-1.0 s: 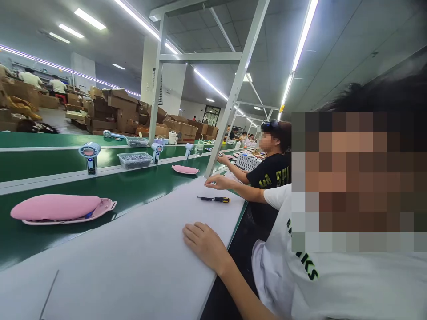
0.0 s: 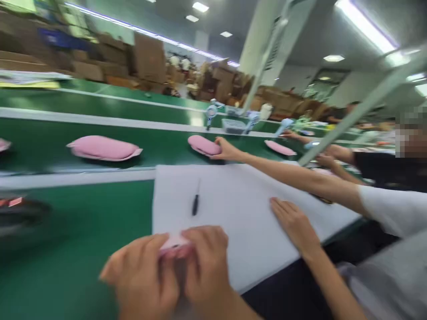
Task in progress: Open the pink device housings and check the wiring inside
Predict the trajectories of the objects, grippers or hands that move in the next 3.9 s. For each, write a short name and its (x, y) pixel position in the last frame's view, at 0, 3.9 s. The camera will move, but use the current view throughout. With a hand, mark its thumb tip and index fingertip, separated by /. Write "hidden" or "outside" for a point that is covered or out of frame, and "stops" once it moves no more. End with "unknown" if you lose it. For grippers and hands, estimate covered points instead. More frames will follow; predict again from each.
pink device housing: (175, 252) (217, 144)
pink device housing: (105, 148) (135, 208)
left hand: (164, 251)/(166, 241) (91, 193)/(144, 201)
right hand: (269, 214)/(262, 209) (182, 197)/(184, 181)

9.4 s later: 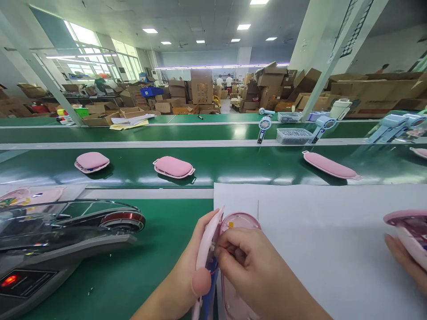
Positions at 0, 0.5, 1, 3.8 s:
pink device housing: (222, 265) (218, 259) (213, 256) (203, 247)
left hand: (193, 279)/(222, 213) (210, 229)/(211, 208) (202, 228)/(192, 197) (195, 225)/(199, 204)
right hand: (222, 256)/(233, 270) (248, 247)/(243, 220) (240, 228)/(237, 214) (218, 235)/(213, 215)

